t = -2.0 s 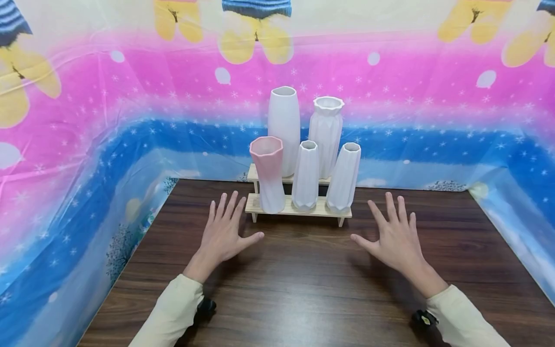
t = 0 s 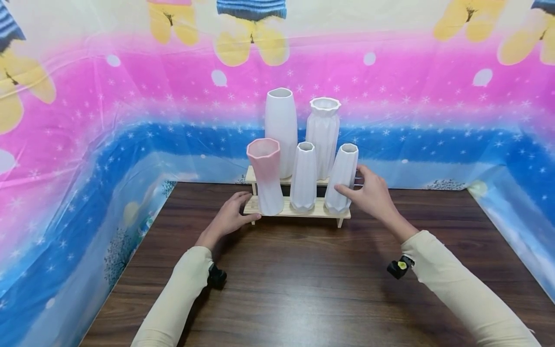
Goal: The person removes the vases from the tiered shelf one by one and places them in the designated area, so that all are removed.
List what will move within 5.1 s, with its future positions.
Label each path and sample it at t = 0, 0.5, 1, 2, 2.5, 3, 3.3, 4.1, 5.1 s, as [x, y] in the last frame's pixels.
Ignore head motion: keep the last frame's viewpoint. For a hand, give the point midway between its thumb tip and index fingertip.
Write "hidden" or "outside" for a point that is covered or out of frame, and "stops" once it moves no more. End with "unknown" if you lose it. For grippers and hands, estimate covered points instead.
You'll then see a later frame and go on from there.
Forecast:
slim white faceted vase: [342, 179] [346, 179] [360, 176] [391, 170] [404, 170] [419, 173] [429, 174] [446, 181] [446, 182]
right hand: [334, 176] [338, 177] [352, 174] [379, 168] [392, 168] [406, 170] [415, 172] [434, 177] [438, 179]

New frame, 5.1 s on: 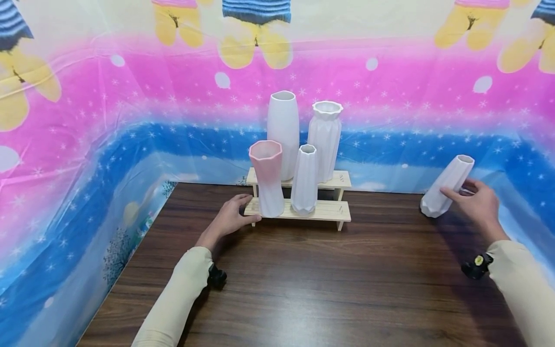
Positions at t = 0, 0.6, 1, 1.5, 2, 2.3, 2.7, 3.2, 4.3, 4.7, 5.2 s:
slim white faceted vase: [305, 180] [305, 180] [305, 180] [305, 180] [305, 180] [305, 180] [305, 180] [305, 180] [305, 180] [308, 181] [320, 179]
right hand: [438, 183] [442, 186] [421, 182] [392, 176] [364, 173] [343, 174] [324, 175] [308, 179] [298, 182] [301, 181] [313, 180]

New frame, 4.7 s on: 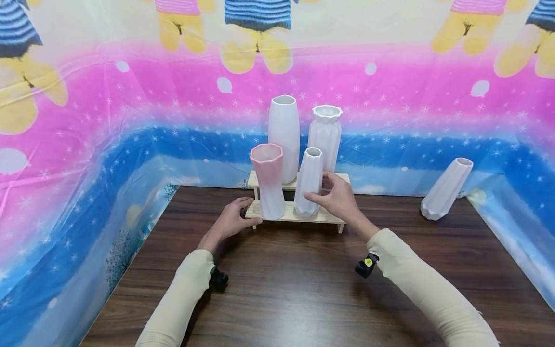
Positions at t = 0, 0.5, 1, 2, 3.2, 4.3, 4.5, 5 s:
slim white faceted vase: [309, 183] [320, 181] [339, 179] [373, 176] [406, 179] [415, 186] stops
right hand: [302, 184] [313, 182] [330, 181] [364, 178] [394, 180] [404, 186] stops

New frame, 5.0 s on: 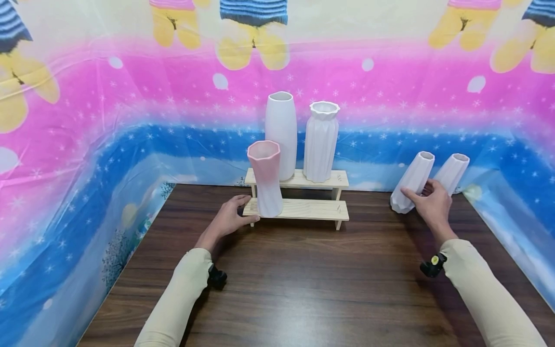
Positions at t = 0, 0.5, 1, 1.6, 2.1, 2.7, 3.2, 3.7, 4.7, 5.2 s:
right hand: [401, 183] [407, 183] [399, 183] [377, 177] [348, 174] [311, 173] [283, 179] [269, 181] [261, 179] [260, 179]

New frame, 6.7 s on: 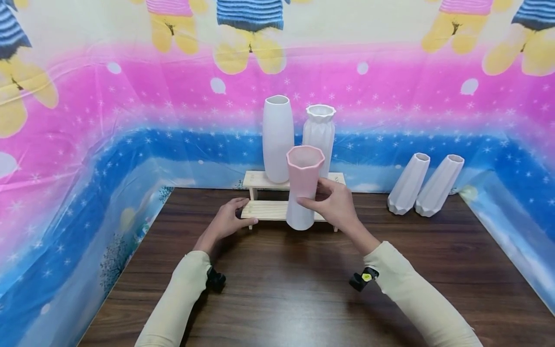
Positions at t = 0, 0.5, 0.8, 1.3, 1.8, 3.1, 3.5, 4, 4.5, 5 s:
pink and white vase: [303, 188] [324, 191] [338, 188] [357, 185] [372, 179] stops
right hand: [294, 189] [315, 191] [328, 188] [346, 185] [361, 178] [363, 180] [361, 180] [363, 180] [364, 180] [372, 184]

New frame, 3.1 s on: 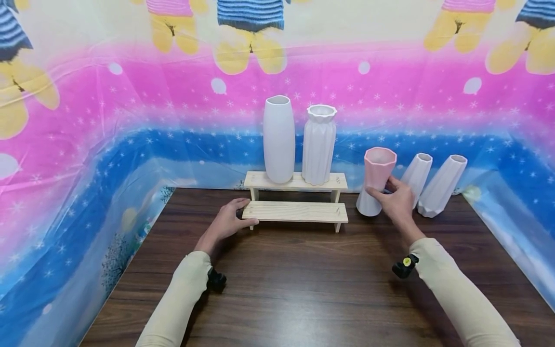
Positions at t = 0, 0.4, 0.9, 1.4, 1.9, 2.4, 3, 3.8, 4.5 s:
right hand: [364, 180] [363, 180] [365, 180] [365, 181] [373, 184] [367, 181] [349, 163] [321, 145] [314, 141]

